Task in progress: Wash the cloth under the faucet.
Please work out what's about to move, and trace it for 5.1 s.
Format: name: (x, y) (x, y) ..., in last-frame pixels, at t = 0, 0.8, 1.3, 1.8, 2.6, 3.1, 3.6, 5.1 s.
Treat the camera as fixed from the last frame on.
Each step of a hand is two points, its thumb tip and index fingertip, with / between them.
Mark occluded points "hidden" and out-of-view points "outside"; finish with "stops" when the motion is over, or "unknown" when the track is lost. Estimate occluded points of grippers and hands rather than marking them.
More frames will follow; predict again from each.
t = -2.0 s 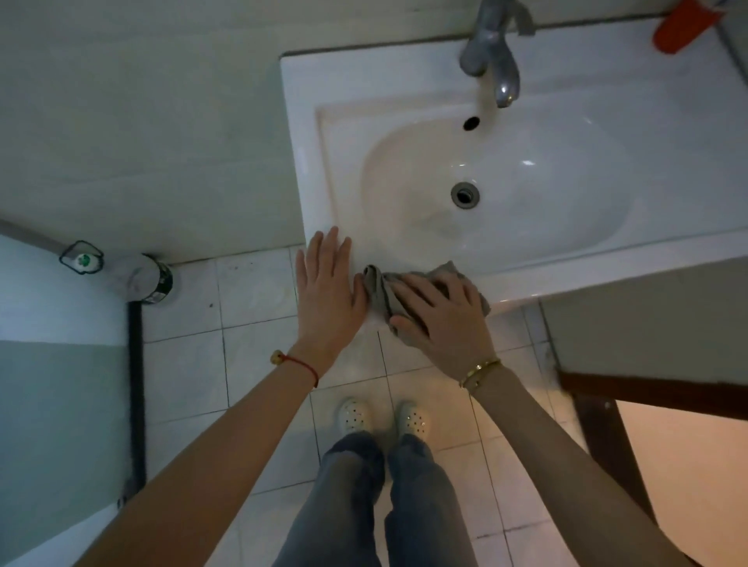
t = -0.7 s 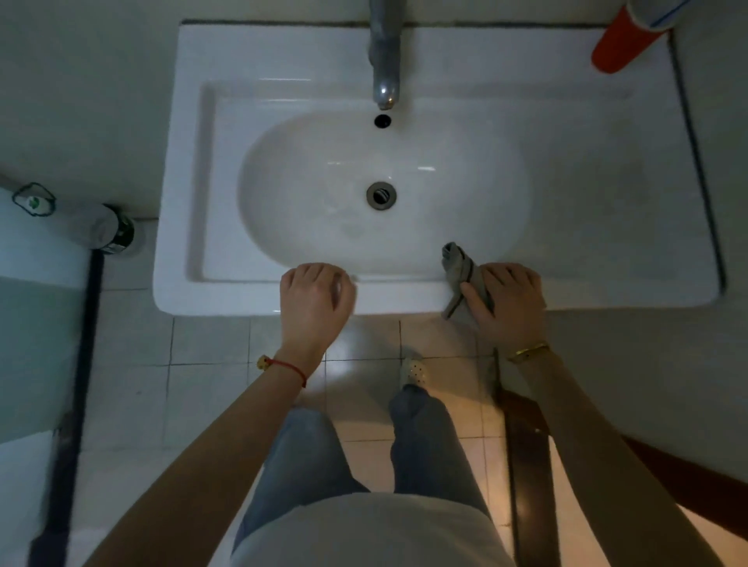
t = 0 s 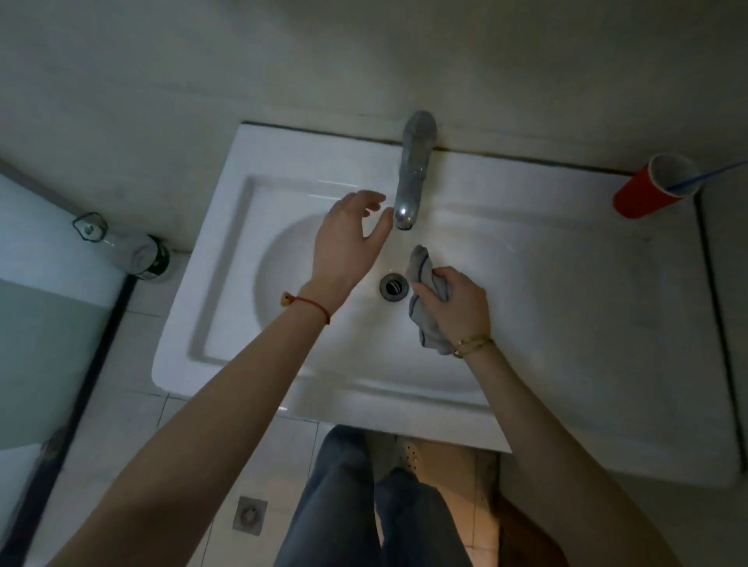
gray cloth: (425, 302) (395, 272) (390, 267) (404, 273) (391, 278) (398, 268) (398, 279) (397, 274)
left hand: (389, 210)/(381, 203) (407, 158)/(408, 176) (371, 216)/(372, 222) (398, 247)/(398, 246) (389, 247)/(399, 259) (387, 253)/(399, 267) (392, 265)/(392, 270) (388, 241)/(397, 258)
right hand: (415, 283)/(427, 286) (391, 246)/(398, 251) (400, 241)/(401, 255) (411, 253)/(416, 251) (398, 248)/(402, 266) (384, 248)/(397, 260) (409, 249)/(415, 259) (409, 250)/(405, 261)

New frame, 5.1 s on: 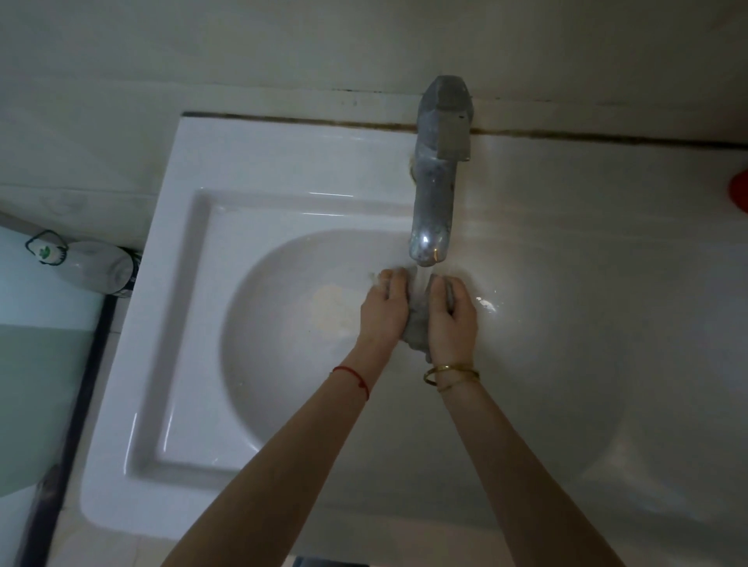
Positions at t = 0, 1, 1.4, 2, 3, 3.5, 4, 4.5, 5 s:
gray cloth: (418, 313) (421, 310) (429, 306) (417, 305) (420, 313) (414, 311) (412, 309) (413, 299) (420, 311)
left hand: (403, 266)/(416, 288) (413, 275)/(429, 287) (429, 273)/(419, 270) (401, 278)/(412, 284) (409, 288)/(422, 296) (399, 274)/(398, 271) (400, 286)/(410, 300) (399, 278)/(416, 289) (405, 272)/(412, 284)
right hand: (434, 279)/(429, 296) (436, 260)/(444, 298) (455, 272)/(425, 290) (421, 267)/(430, 296) (430, 265)/(439, 293) (424, 280)/(419, 281) (427, 274)/(431, 295) (393, 278)/(415, 310) (454, 267)/(423, 289)

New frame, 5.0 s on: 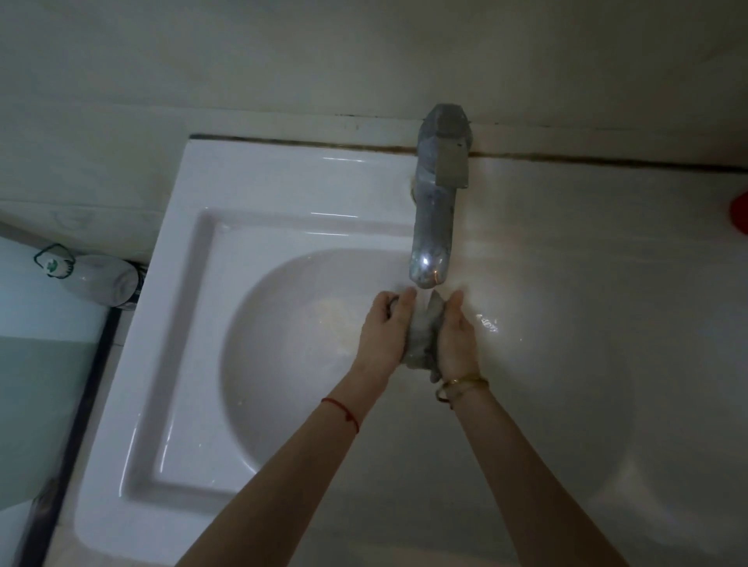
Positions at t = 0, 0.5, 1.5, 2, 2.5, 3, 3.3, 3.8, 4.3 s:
gray cloth: (421, 331) (425, 316) (422, 329) (434, 346) (429, 325) (413, 352) (423, 340) (423, 315) (428, 331)
chrome faucet lever: (451, 155) (451, 155) (450, 163) (446, 172) stops
left hand: (406, 292)/(413, 304) (404, 293)/(418, 303) (403, 282)/(429, 310) (428, 296)/(440, 320) (411, 295)/(413, 322) (406, 314)/(411, 335) (406, 292)/(412, 326) (411, 286)/(419, 290) (422, 293)/(425, 293)
right hand: (455, 287)/(424, 309) (401, 286)/(418, 313) (465, 233)/(455, 194) (458, 300)/(414, 319) (418, 294)/(422, 327) (432, 312)/(432, 341) (426, 294)/(436, 312) (436, 289)/(434, 295) (447, 296)/(442, 307)

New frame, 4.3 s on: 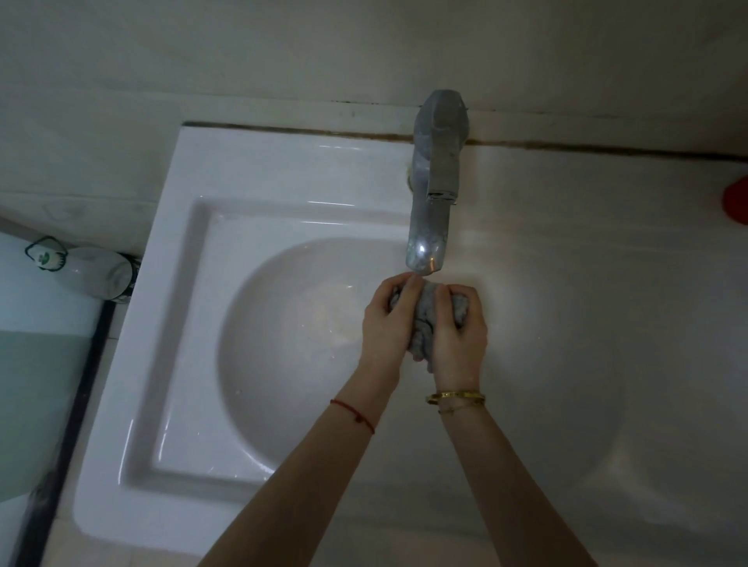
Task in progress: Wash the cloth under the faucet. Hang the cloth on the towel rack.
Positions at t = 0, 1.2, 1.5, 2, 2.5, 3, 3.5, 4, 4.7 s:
gray cloth: (424, 319) (413, 336) (439, 370) (300, 446) outside outside outside outside hidden
left hand: (418, 281)/(421, 282) (403, 316)/(419, 329) (438, 339)/(419, 338) (267, 471)/(248, 414) outside outside outside outside outside
right hand: (443, 285)/(438, 296) (427, 307)/(425, 324) (449, 337)/(451, 349) (318, 451)/(332, 395) outside outside outside outside unknown

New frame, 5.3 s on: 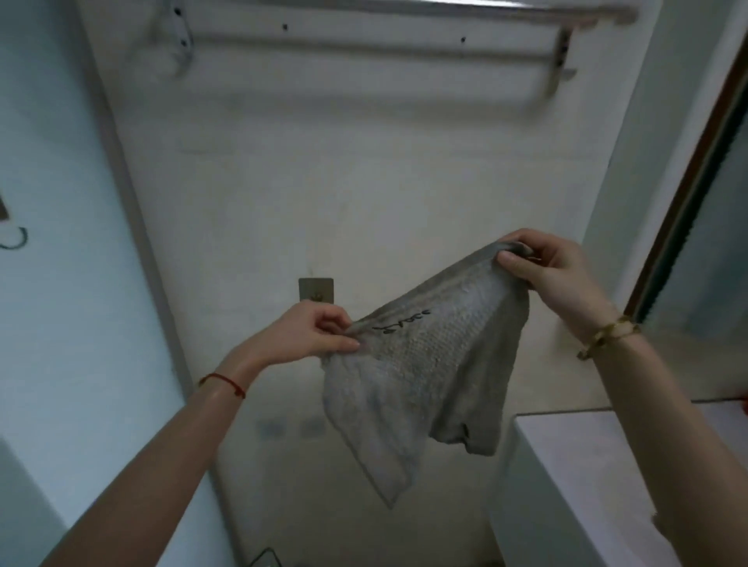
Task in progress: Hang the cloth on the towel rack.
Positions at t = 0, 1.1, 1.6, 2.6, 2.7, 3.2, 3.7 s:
gray cloth: (427, 362) outside outside (403, 30) (400, 44) (398, 80) (392, 78)
left hand: (361, 348)/(355, 340) outside outside outside outside (277, 92)/(258, 85) (284, 147)/(271, 139)
right hand: (495, 254)/(491, 255) outside outside outside outside (517, 112)/(528, 105) (503, 145)/(505, 140)

